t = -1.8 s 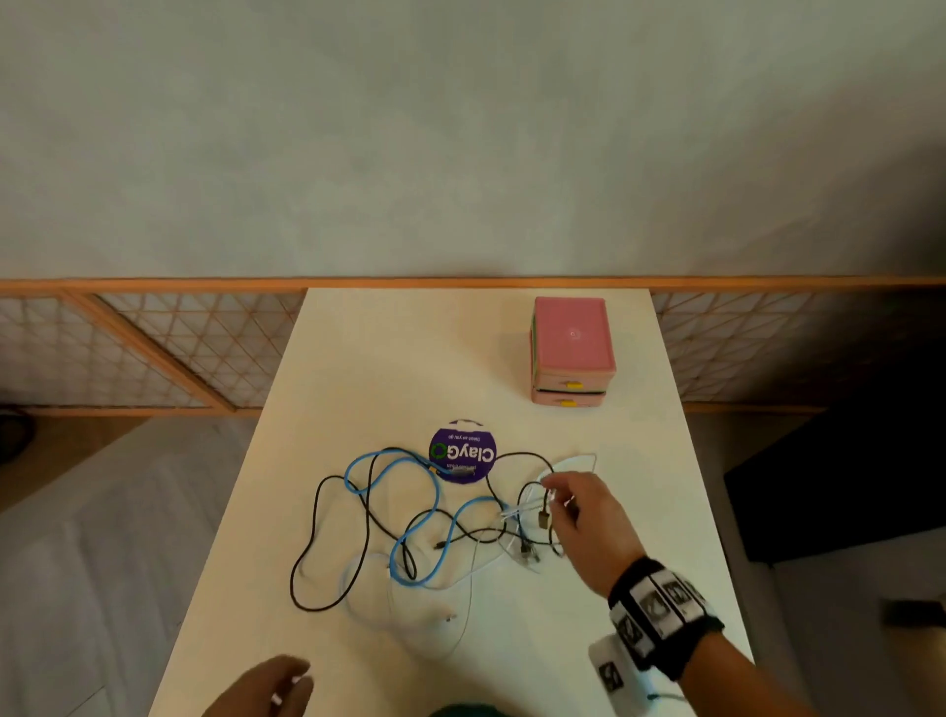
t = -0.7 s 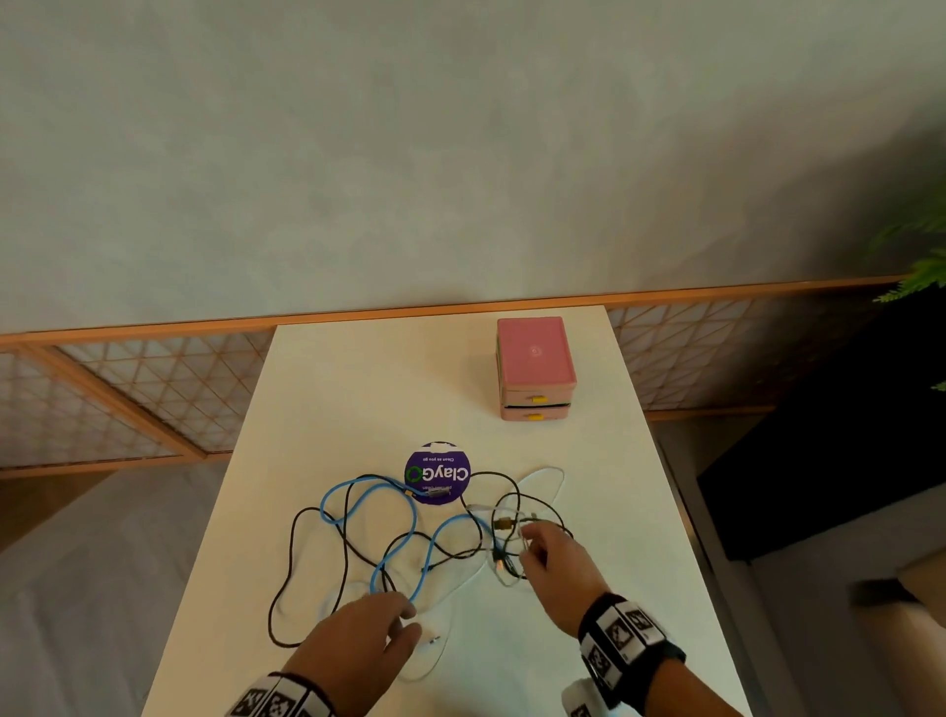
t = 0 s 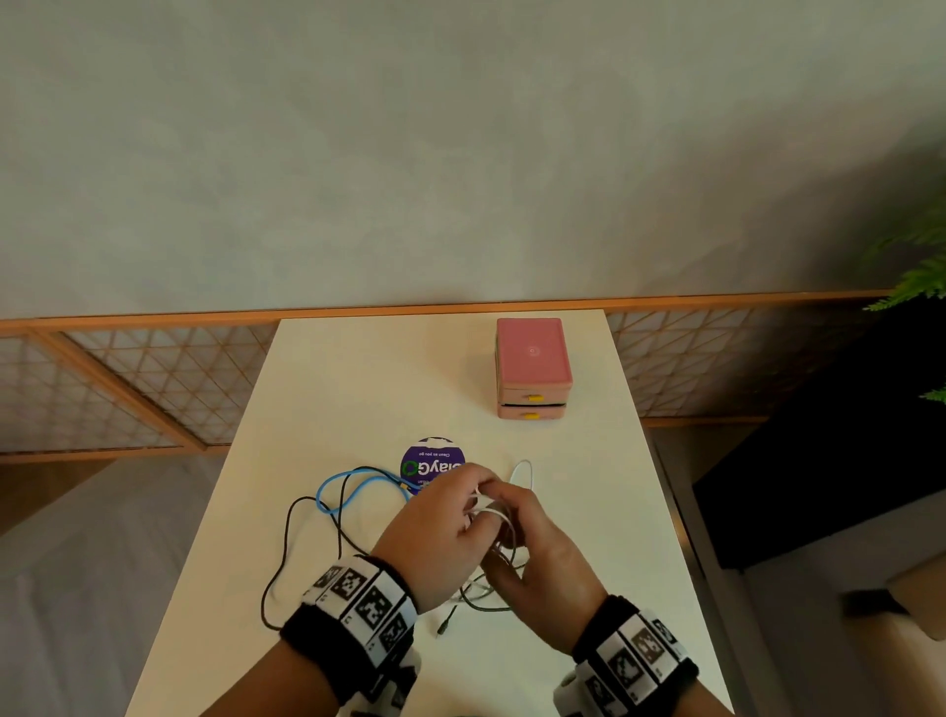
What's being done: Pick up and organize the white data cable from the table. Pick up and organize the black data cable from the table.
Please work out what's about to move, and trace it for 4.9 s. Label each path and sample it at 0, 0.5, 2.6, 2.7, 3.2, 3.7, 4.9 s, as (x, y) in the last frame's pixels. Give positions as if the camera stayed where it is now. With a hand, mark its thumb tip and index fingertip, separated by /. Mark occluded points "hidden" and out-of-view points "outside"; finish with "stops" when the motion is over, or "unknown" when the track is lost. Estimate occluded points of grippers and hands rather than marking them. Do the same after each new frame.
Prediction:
thin white data cable: (497, 516) (421, 448) (375, 432) (413, 413) (435, 677) (428, 675) (428, 479)
black cable with gold plugs: (480, 599) (480, 599) (480, 599) (480, 599) (480, 599) (459, 530) (443, 524)
left hand: (493, 515)/(506, 495) (353, 394)/(380, 392) (185, 509)/(191, 537) (299, 539)/(292, 557) (408, 573)/(408, 553) (437, 567)/(440, 590) (449, 487)/(482, 474)
right hand: (484, 553)/(481, 497) (500, 528)/(506, 546) (545, 523)/(543, 519) (554, 510)/(539, 497) (531, 566)/(512, 551) (490, 587)/(470, 567) (476, 541)/(465, 537)

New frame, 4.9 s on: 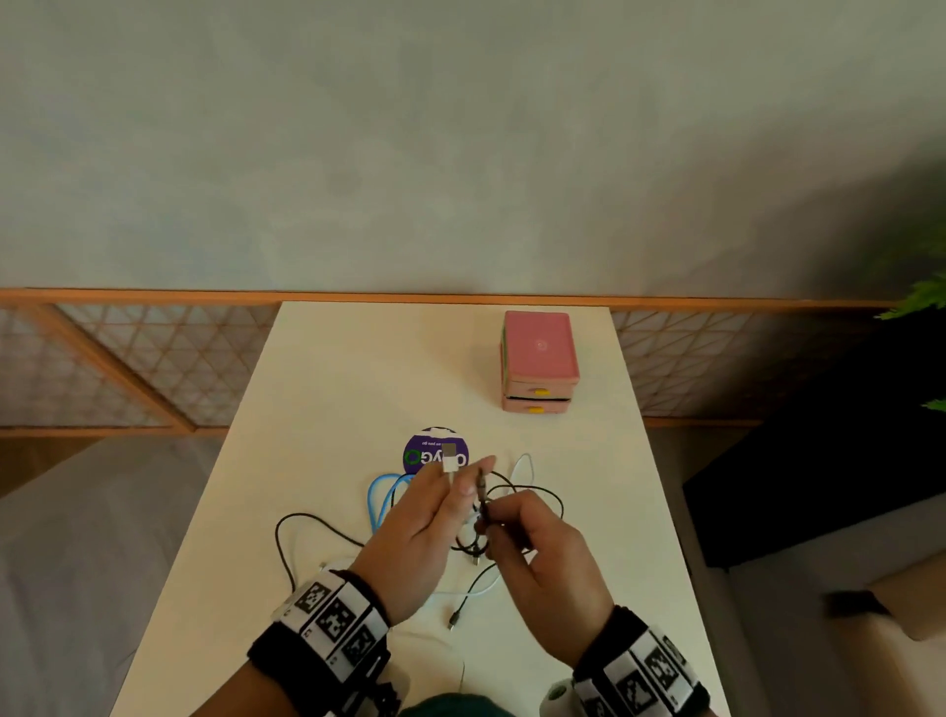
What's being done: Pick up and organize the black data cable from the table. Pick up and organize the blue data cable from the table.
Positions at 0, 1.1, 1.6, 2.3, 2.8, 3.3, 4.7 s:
thin white data cable: (451, 466) (454, 440) (255, 446) (442, 494) (459, 450) (426, 362) (360, 631)
black cable with gold plugs: (485, 510) (474, 475) (292, 452) (461, 324) (457, 375) (441, 347) (470, 582)
thin black USB cable: (310, 517) (310, 517) (310, 517) (310, 517) (310, 517) (310, 517) (560, 611)
left hand: (472, 475)/(503, 464) (499, 249)/(552, 266) unknown
right hand: (494, 530)/(484, 526) (482, 550)/(474, 551) (498, 546)/(490, 544) (473, 469)/(466, 463) (472, 522)/(470, 467) (493, 521)/(496, 536) (563, 522)/(555, 531)

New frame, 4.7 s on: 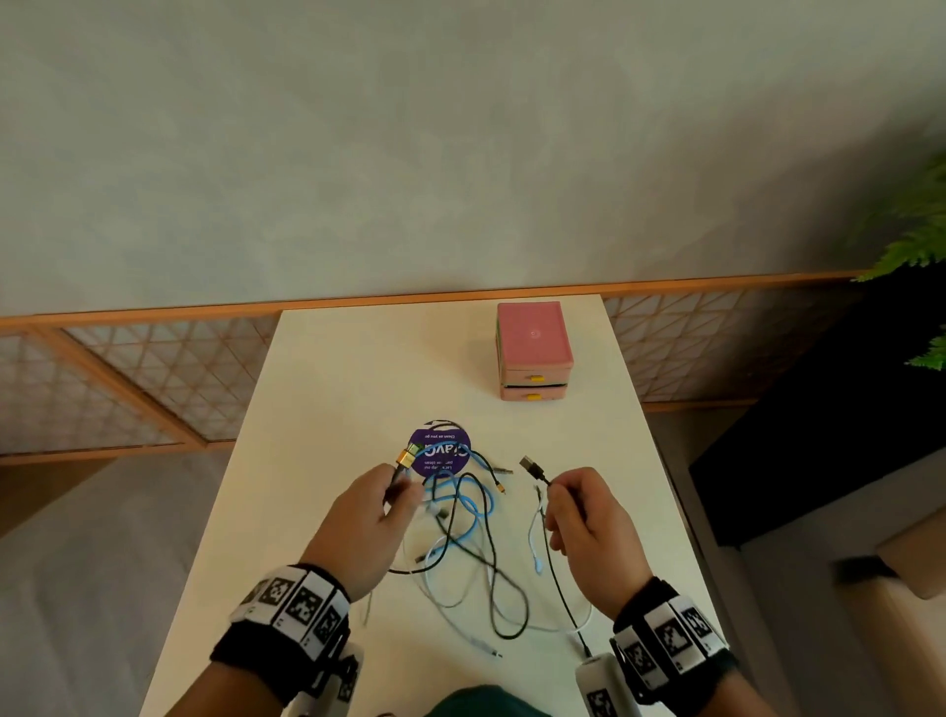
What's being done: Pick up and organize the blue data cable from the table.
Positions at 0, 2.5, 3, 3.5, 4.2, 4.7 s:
thin white data cable: (370, 603) (354, 215) (414, 350) (315, 565) (375, 625) (218, 491)
black cable with gold plugs: (473, 554) (461, 424) (415, 422) (340, 496) (396, 358) (257, 353)
thin black USB cable: (554, 569) (456, 440) (444, 465) (386, 384) outside (158, 507)
left hand: (418, 483)/(406, 506) (408, 244)/(465, 321) outside (185, 281)/(235, 361) (422, 437)/(432, 460) (205, 292)/(218, 315)
right hand: (558, 493)/(551, 502) (411, 521)/(432, 465) (501, 541)/(495, 537) (507, 354)/(522, 375) (426, 473)/(421, 471) (487, 508)/(491, 509)

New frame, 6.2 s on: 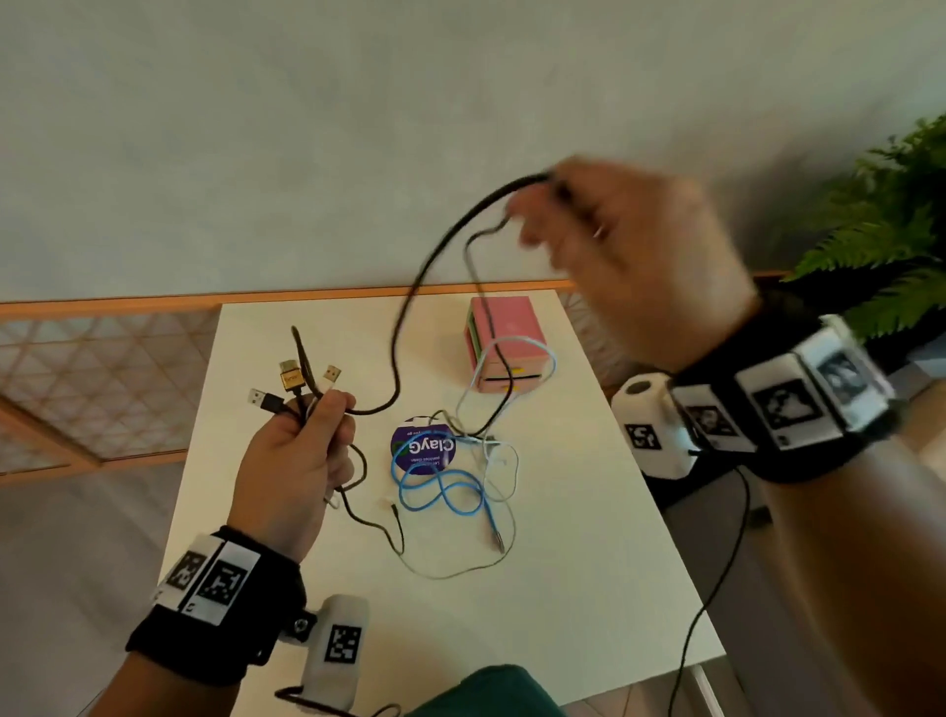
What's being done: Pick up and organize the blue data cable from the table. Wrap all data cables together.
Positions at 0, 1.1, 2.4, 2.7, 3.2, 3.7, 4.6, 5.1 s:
thin white data cable: (443, 577) (412, 572) (436, 580) (445, 588) (471, 590) (455, 612) (424, 413) (421, 218)
black cable with gold plugs: (406, 303) (399, 483) (384, 492) (403, 485) (413, 526) (440, 520) (431, 404) (348, 236)
thin black USB cable: (495, 347) (402, 595) (474, 528) (485, 519) (484, 557) (472, 557) (436, 436) (418, 417)
pale bluish-white data cable: (495, 355) (495, 355) (484, 493) (509, 494) (588, 531) (471, 404) (427, 434) (385, 224)
left hand: (332, 398)/(351, 406) (429, 485)/(422, 522) (368, 545)/(361, 552) (364, 517)/(368, 524) (423, 440)/(423, 465) (446, 401)/(471, 411) (424, 131)/(454, 233) (168, 111)/(238, 229)
right hand: (540, 197)/(538, 223) (424, 546)/(429, 534) (483, 442)/(494, 448) (504, 439)/(511, 437) (533, 429)/(536, 421) (462, 419)/(470, 442) (407, 490)/(415, 497) (526, 254)/(528, 277)

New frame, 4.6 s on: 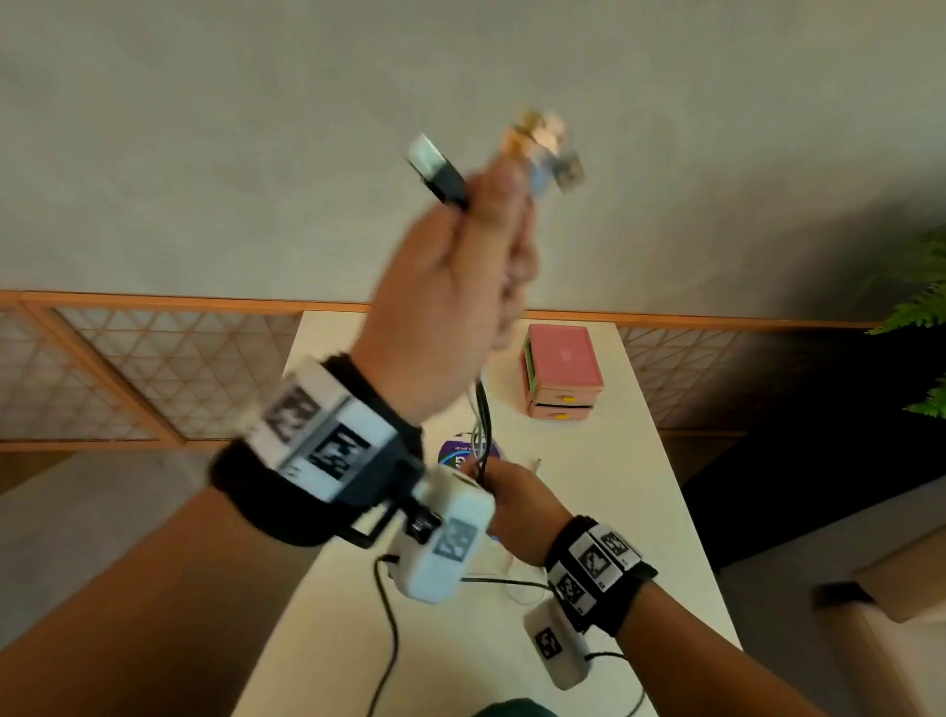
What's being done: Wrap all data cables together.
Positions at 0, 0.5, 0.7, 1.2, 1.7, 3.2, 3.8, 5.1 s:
thin white data cable: (477, 421) (494, 246) (472, 275) (511, 325) (558, 481) (468, 397) (407, 484) (396, 475)
black cable with gold plugs: (485, 414) (430, 258) (435, 278) (445, 321) (526, 421) (431, 407) (465, 560) (447, 541)
thin black USB cable: (486, 444) (472, 423) (506, 445) (506, 427) (572, 510) (556, 478) (539, 548) (538, 571)
pale bluish-white data cable: (480, 436) (460, 250) (494, 277) (450, 352) (548, 420) (495, 346) (481, 499) (470, 582)
blue data cable: (487, 506) (487, 506) (487, 506) (487, 506) (487, 506) (487, 506) (487, 506) (493, 476)
left hand: (507, 176)/(524, 261) (314, 157)/(351, 248) (310, 150)/(348, 237) (344, 202)/(365, 289) (546, 461)/(532, 437) (410, 306)/(380, 324) (471, 603)/(443, 603) (464, 570)/(440, 586)
right hand: (452, 496)/(458, 503) (587, 284)/(586, 306) (556, 282)/(566, 303) (562, 352)/(567, 362) (537, 419)/(541, 406) (596, 591)/(594, 602) (565, 601)/(564, 606) (548, 405)/(550, 400)

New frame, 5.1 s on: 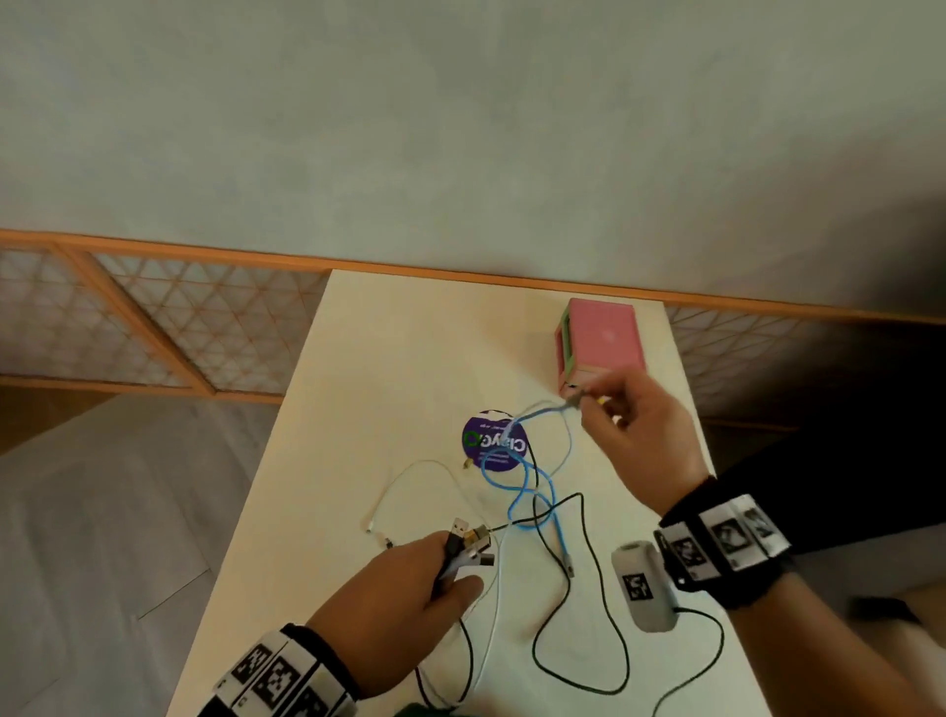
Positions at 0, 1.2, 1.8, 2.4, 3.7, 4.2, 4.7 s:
thin white data cable: (418, 463) (489, 580) (563, 560) (595, 536) (598, 393) (552, 409) (575, 563)
black cable with gold plugs: (470, 540) (510, 587) (564, 506) (595, 482) (612, 390) (567, 406) (555, 516)
thin black USB cable: (569, 584) (523, 654) (571, 640) (591, 651) (572, 654) (558, 653) (566, 633)
pale bluish-white data cable: (495, 599) (524, 565) (582, 506) (627, 479) (618, 392) (576, 399) (560, 535)
blue data cable: (525, 473) (574, 536) (623, 552) (667, 560) (673, 421) (615, 430) (574, 519)
left hand: (487, 573)/(460, 589) (563, 385)/(587, 435) (680, 332)/(683, 409) (711, 335)/(716, 355) (641, 207)/(656, 245) (541, 188)/(584, 247) (540, 497)/(547, 424)
right hand: (593, 397)/(596, 393) (569, 409)/(572, 329) (706, 299)/(675, 262) (799, 324)/(746, 214) (621, 432)/(600, 459) (586, 458)/(583, 480) (565, 513)/(585, 531)

